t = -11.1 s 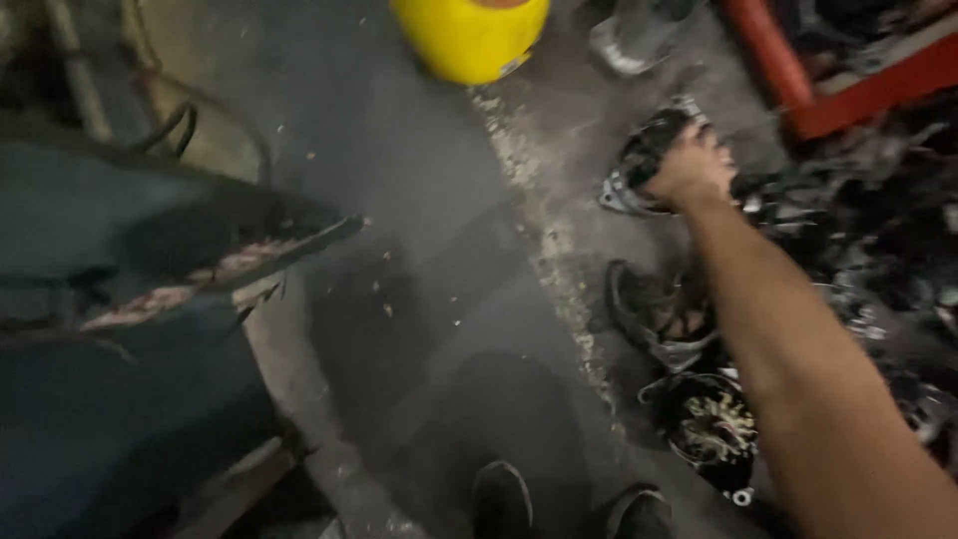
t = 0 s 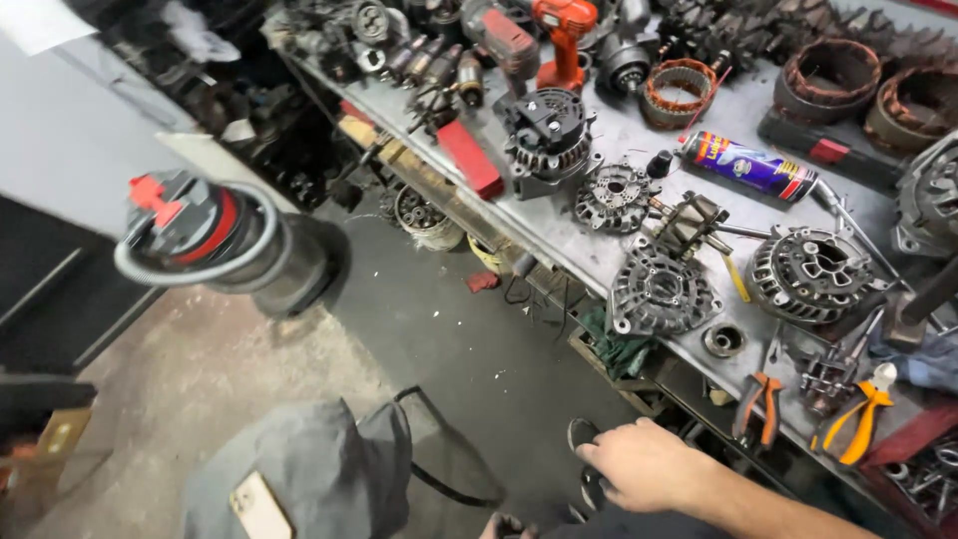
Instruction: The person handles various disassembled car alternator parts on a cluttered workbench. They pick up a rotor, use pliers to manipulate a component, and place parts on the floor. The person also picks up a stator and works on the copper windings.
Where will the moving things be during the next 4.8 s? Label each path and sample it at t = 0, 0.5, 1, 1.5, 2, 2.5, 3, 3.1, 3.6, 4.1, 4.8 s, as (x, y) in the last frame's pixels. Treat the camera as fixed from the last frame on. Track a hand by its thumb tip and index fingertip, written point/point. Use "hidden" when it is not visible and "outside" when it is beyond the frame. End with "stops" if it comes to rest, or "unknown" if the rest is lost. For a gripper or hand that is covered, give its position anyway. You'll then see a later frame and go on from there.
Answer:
wooden-handled lump hammer: (921, 310) (921, 310) (921, 310) (921, 310) (921, 310) (921, 310) (921, 310) (921, 310) (936, 293) outside outside
left hand: (531, 512)/(509, 512) (464, 368)/(468, 357) (535, 335)/(534, 322) (646, 282)/(641, 268) (551, 147)/(516, 100) (546, 124)/(521, 88) (562, 126)/(536, 85) (556, 129)/(533, 84) (563, 231)/(562, 212) (568, 241)/(569, 224) (589, 243)/(592, 228)
right hand: (616, 494)/(596, 464) (574, 358)/(593, 342) (628, 315)/(622, 330) (640, 346)/(635, 349) (626, 354)/(633, 349) (616, 372)/(623, 376) (613, 336)/(633, 347) (619, 342)/(642, 360) (926, 251)/outside outside (787, 336)/(826, 353)

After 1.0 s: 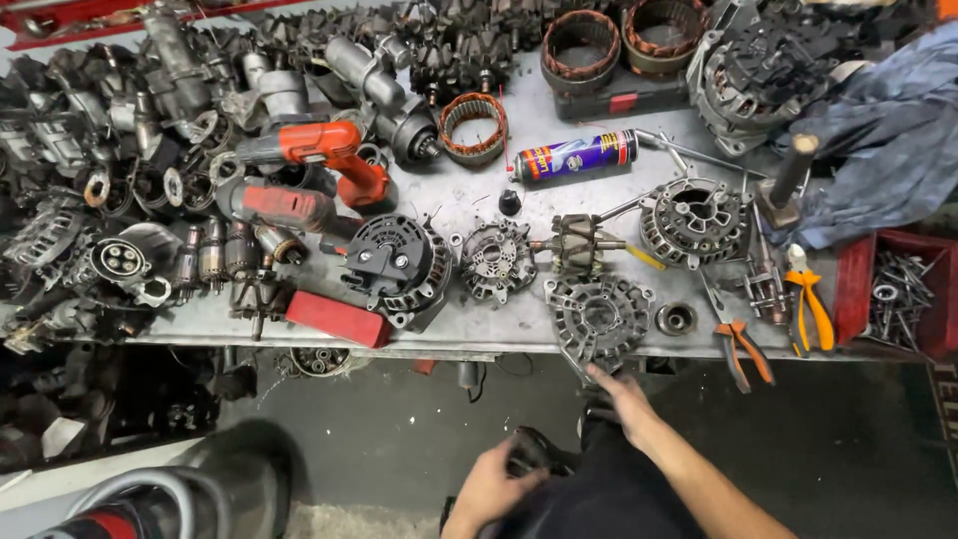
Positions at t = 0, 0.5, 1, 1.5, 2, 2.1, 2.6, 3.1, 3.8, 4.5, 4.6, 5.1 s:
wooden-handled lump hammer: (786, 183) (786, 183) (786, 183) (786, 183) (786, 183) (786, 183) (788, 184) (857, 179) (831, 181) (831, 181) (831, 181) hidden
small round metal pulley: (675, 319) (675, 319) (675, 319) (675, 319) (675, 319) (675, 319) (675, 319) (675, 319) (675, 319) (682, 387) (671, 424) (690, 407)
left hand: (539, 471)/(526, 452) (599, 365)/(581, 347) (417, 302)/(349, 292) (395, 285)/(344, 270) (413, 279)/(357, 264) (410, 290)/(355, 271) (487, 360)/(474, 346) (498, 362)/(487, 348) (520, 359)/(513, 343) (522, 362)/(515, 350) (531, 370)/(527, 355) (513, 403)/(514, 389)
right hand: (592, 368)/(592, 371) (624, 391)/(618, 387) (621, 411)/(617, 389) (621, 422)/(626, 413) (595, 397)/(613, 383) (607, 405)/(632, 396) (768, 171)/(832, 145) (852, 164)/(907, 156) (729, 310)/(763, 297) (668, 406)/(700, 362) (666, 441)/(702, 398) (687, 406)/(712, 419)

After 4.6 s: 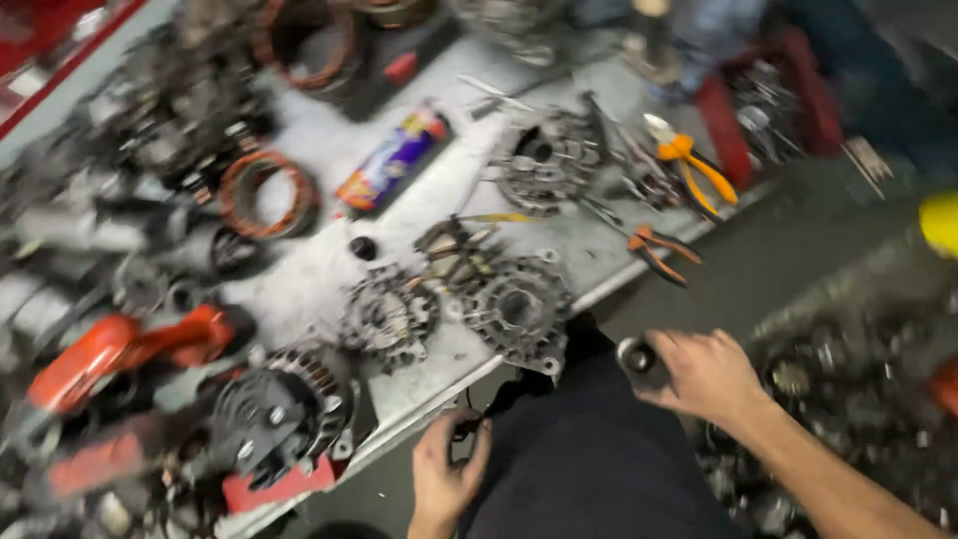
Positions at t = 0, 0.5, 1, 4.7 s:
small round metal pulley: (639, 359) (653, 296) hidden hidden
left hand: (482, 423)/(469, 412) (491, 441)/(484, 428) (422, 464)/(409, 454) outside
right hand: (643, 392)/(651, 328) (646, 305)/(673, 299) (600, 263)/(607, 269) (384, 521)/(398, 493)

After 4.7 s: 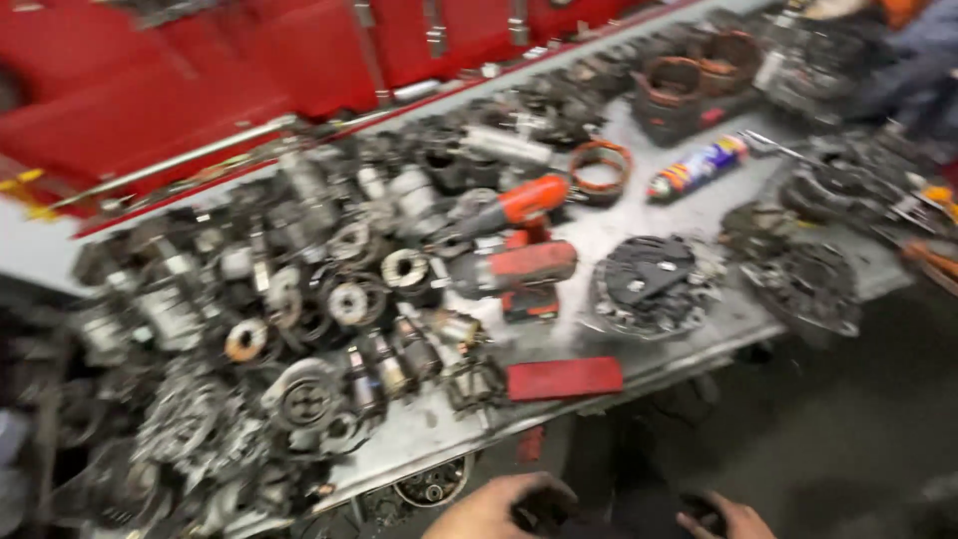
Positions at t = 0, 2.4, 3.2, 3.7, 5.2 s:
claw-pole alternator rotor: (756, 229) (756, 229) (756, 229) (862, 225) (905, 128)
left hand: (553, 538)/(562, 494) (704, 476)/(707, 460) outside outside outside/(925, 218)
right hand: (685, 516)/(693, 491) outside outside outside/(955, 193) outside/(957, 349)

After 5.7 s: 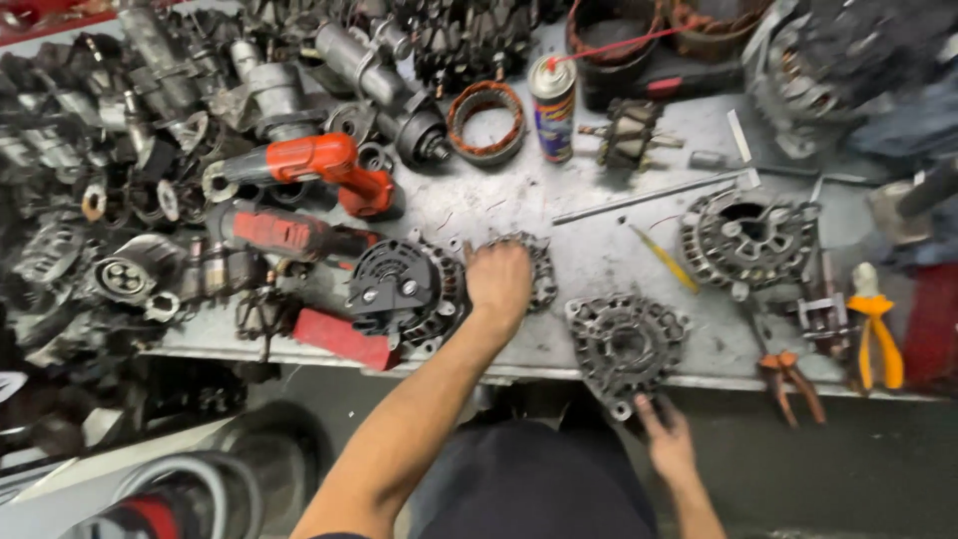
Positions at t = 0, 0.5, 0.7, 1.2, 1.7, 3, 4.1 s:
ribbed alternator front housing: (626, 349) (701, 351) (685, 336) (520, 229) (511, 204) stops
alternator housing with rectifier plate: (516, 273) (545, 269) (488, 330) (393, 416) (457, 418) (670, 394) (571, 315)
left hand: (516, 260)/(511, 254) (510, 298)/(507, 289) (473, 350)/(454, 357) (360, 434)/(330, 454) (421, 431)/(399, 432) (699, 495)/(699, 367) (576, 365)/(562, 296)
right hand: (645, 400)/(662, 396) (704, 414)/(718, 405) (699, 395)/(703, 390) (549, 252)/(542, 261) (524, 263)/(552, 269) (710, 419)/(657, 381) (730, 248)/(713, 232)

